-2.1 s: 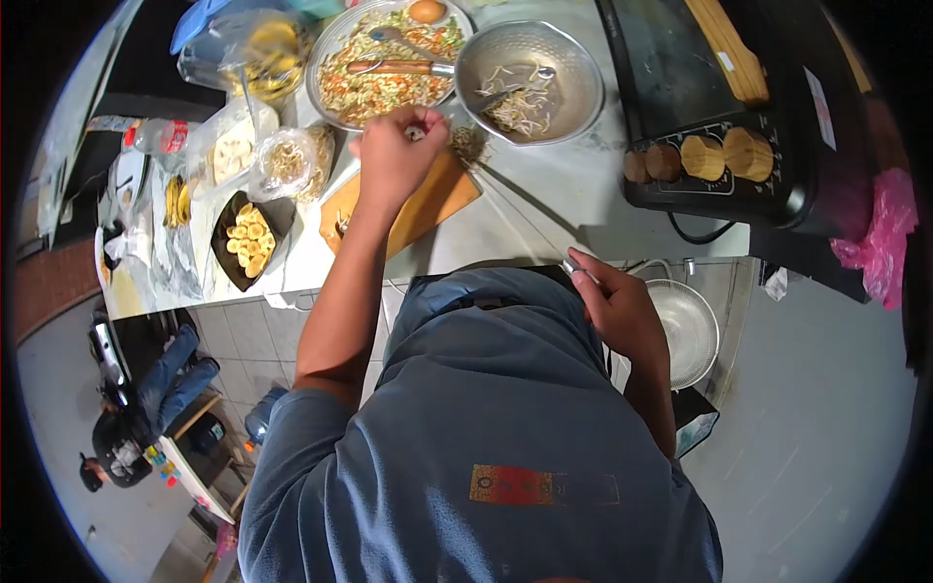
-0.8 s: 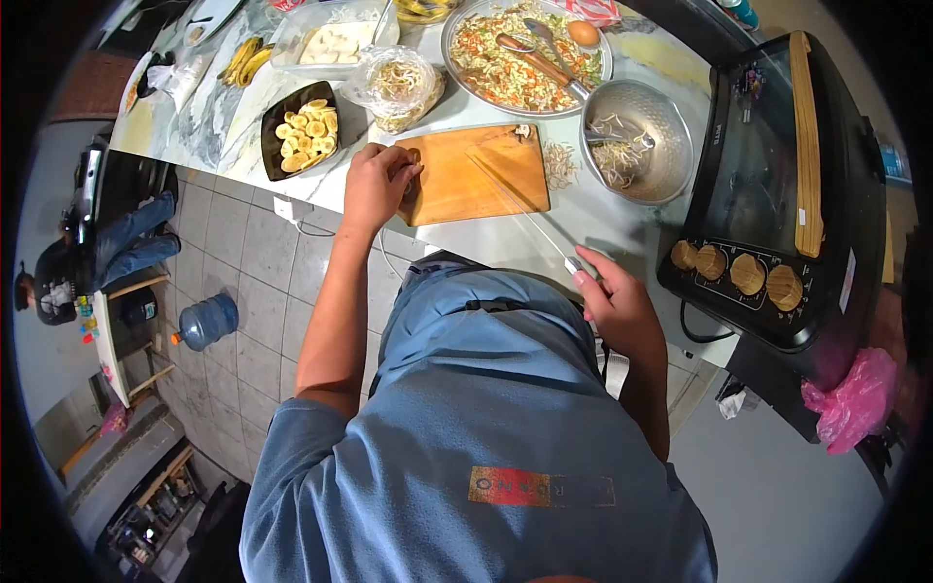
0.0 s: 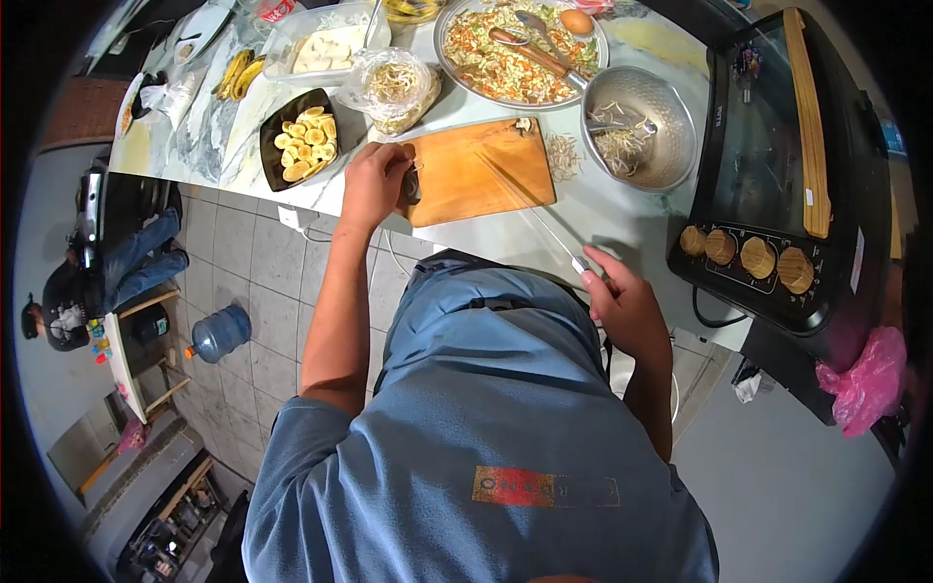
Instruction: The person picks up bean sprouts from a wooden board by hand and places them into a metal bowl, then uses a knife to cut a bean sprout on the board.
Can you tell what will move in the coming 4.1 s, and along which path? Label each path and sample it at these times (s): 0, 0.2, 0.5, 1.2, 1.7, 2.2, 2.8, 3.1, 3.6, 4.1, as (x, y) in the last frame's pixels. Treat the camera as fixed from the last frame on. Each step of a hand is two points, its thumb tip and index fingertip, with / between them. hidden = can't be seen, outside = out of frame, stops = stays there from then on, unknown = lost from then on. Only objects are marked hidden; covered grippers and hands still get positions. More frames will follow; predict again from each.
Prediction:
long kitchen knife: (551, 235) (549, 234) (569, 245) (605, 289) (560, 252) (562, 243) (567, 240) (572, 242) (561, 234) (535, 225)
single bean sprout: hidden hidden (461, 136) (599, 120) hidden hidden hidden hidden hidden hidden
single bean sprout: hidden hidden hidden hidden hidden hidden (461, 145) (469, 146) (482, 160) (479, 160)
left hand: (406, 162)/(401, 157) (407, 162)/(400, 157) (454, 139)/(446, 137) (593, 120)/(590, 111) (428, 162)/(426, 147) (420, 162)/(408, 156) (462, 142)/(462, 145) (469, 146)/(464, 149) (482, 182)/(467, 170) (469, 155)/(462, 153)
right hand: (584, 276)/(585, 254) (582, 277)/(585, 255) (595, 291)/(599, 267) (618, 339)/(624, 314) (593, 299)/(596, 274) (595, 290)/(599, 262) (595, 289)/(601, 262) (596, 290)/(604, 266) (586, 281)/(591, 260) (566, 273)/(564, 262)

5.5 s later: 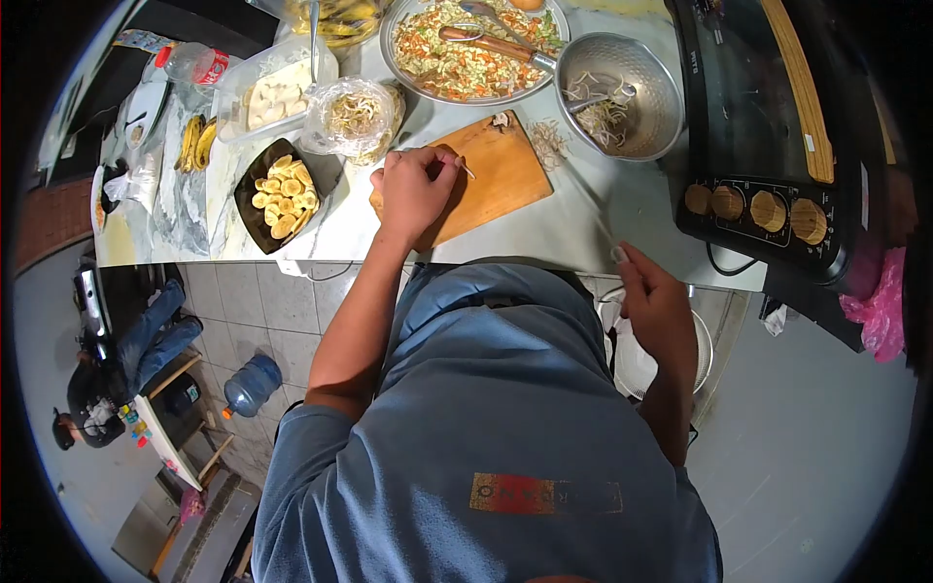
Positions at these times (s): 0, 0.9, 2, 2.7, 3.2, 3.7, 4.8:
long kitchen knife: (598, 224) (619, 240) (562, 222) (554, 219) (565, 219) (554, 224) (570, 217)
single bean sprout: (466, 171) (499, 130) hidden hidden hidden hidden hidden
single bean sprout: hidden hidden hidden (385, 190) (463, 169) stops
left hand: (455, 166)/(450, 166) (495, 142)/(482, 134) (398, 217)/(391, 205) (396, 214)/(389, 210) (457, 183)/(449, 177) stops
right hand: (621, 263)/(620, 247) (644, 283)/(640, 266) (609, 261)/(601, 238) (601, 252)/(594, 230) (610, 254)/(598, 236) (598, 258)/(590, 238) (609, 251)/(606, 235)

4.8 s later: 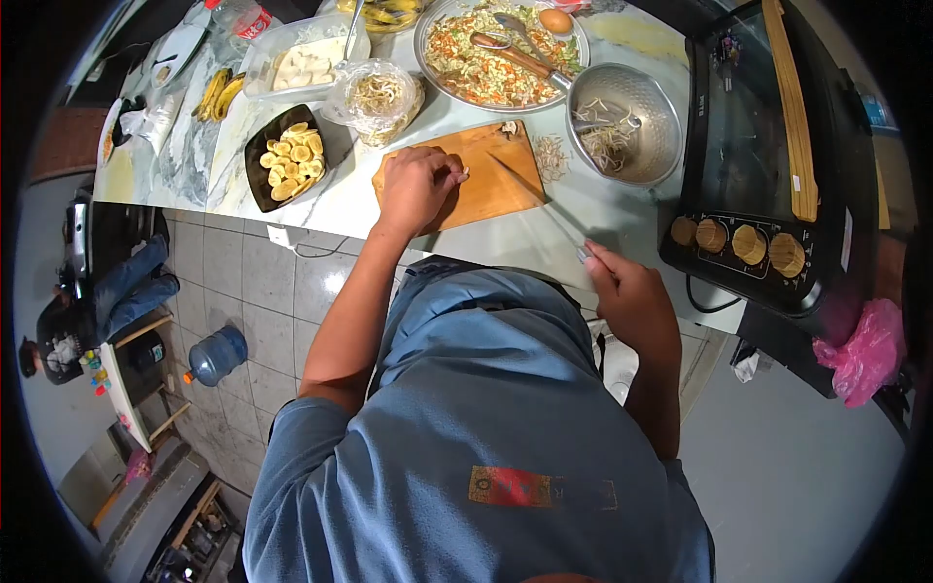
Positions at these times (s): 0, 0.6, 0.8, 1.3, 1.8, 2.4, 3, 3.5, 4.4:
long kitchen knife: (560, 224) (606, 259) (613, 265) (603, 242) (560, 219) (519, 209) (511, 203) stops
single bean sprout: (465, 173) (571, 123) (606, 122) hidden hidden hidden hidden hidden hidden
left hand: (460, 177)/(454, 176) (565, 128)/(556, 121) (598, 126)/(591, 113) (529, 110)/(521, 103) (417, 174)/(405, 176) (382, 187)/(381, 181) (396, 190)/(403, 191) (397, 183)/(395, 186) (398, 186)/(392, 184)
right hand: (592, 260)/(592, 247) (628, 300)/(626, 289) (634, 309)/(632, 296) (633, 281)/(629, 268) (605, 255)/(605, 267) (555, 244)/(570, 257) (549, 238)/(562, 245) (555, 239)/(566, 246) (558, 237)/(569, 251)

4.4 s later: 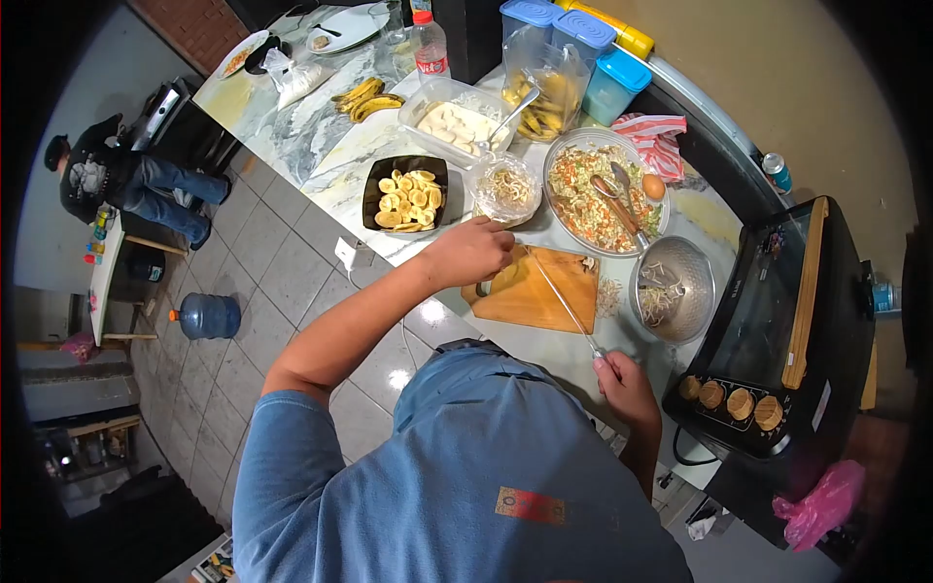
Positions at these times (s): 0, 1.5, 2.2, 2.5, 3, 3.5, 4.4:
long kitchen knife: (576, 322) (582, 342) (563, 345) (561, 344) (575, 347) (624, 371) (622, 382)
single bean sprout: (518, 245) (535, 283) (534, 282) (533, 282) (535, 281) (541, 281) (612, 248)
left hand: (492, 269)/(488, 266) (531, 287)/(520, 285) (530, 286)/(519, 284) (530, 285)/(518, 284) (532, 286)/(518, 287) (540, 282)/(527, 279) (608, 247)/(601, 246)
right hand: (596, 362)/(599, 376) (596, 380)/(593, 397) (576, 380)/(570, 394) (575, 380)/(570, 393) (584, 384)/(583, 400) (625, 409)/(618, 427) (631, 419)/(623, 435)

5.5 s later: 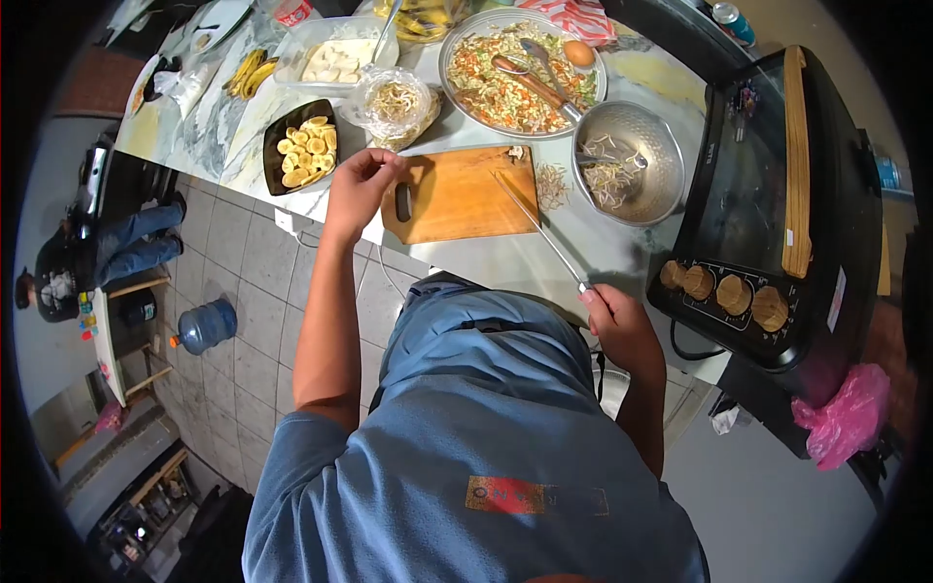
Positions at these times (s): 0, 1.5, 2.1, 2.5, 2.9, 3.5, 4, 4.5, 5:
long kitchen knife: (558, 252) (590, 292) (558, 267) (543, 251) (551, 250) (554, 244) (549, 247) (547, 251) (540, 246)
small bunch of bean sprouts: hidden hidden hidden hidden hidden (394, 92) (386, 82) (372, 75) (406, 184)
left hand: (397, 163)/(398, 165) (608, 157)/(609, 146) (400, 96)/(397, 86) (407, 118)/(401, 98) (404, 108)/(397, 94) (382, 101)/(380, 90) (374, 90)/(376, 81) (364, 87)/(362, 77) (393, 192)/(390, 187)
right hand: (586, 292)/(586, 308) (604, 337)/(595, 346) (581, 308)/(577, 326) (571, 291)/(571, 306) (575, 290)/(573, 307) (578, 285)/(577, 301) (573, 290)/(571, 305) stops

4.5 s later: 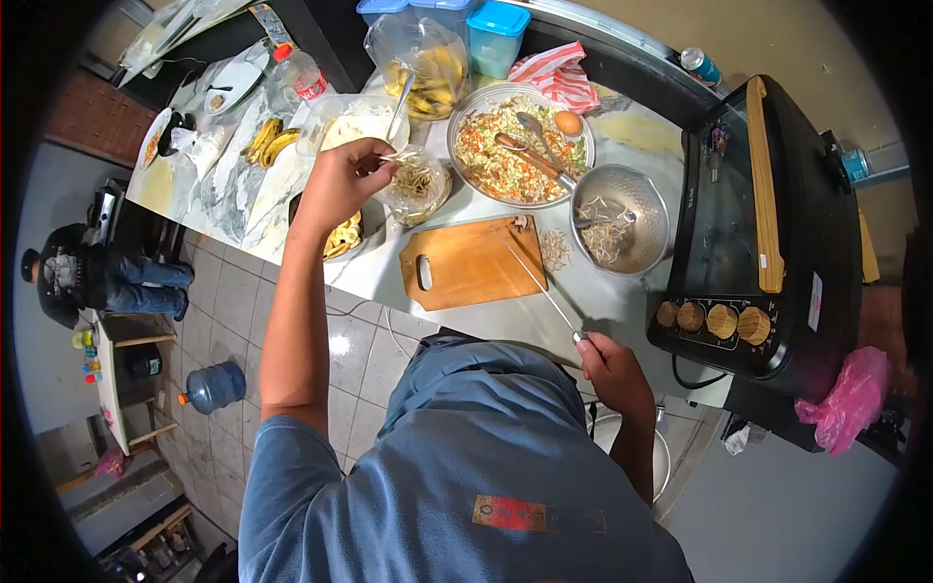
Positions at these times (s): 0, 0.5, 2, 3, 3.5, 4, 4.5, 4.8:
long kitchen knife: (555, 308) (549, 304) (540, 307) (552, 312) (548, 310) (550, 312) (554, 312) (576, 317)
small bunch of bean sprouts: (398, 157) (427, 256) (425, 264) (426, 262) (426, 262) (426, 262) (426, 262) hidden
left hand: (392, 169)/(389, 159) (416, 264)/(413, 259) (420, 253)/(417, 242) (417, 242)/(412, 237) (414, 251)/(413, 243) (415, 242)/(415, 237) (424, 246)/(433, 232) (470, 259)/(490, 252)

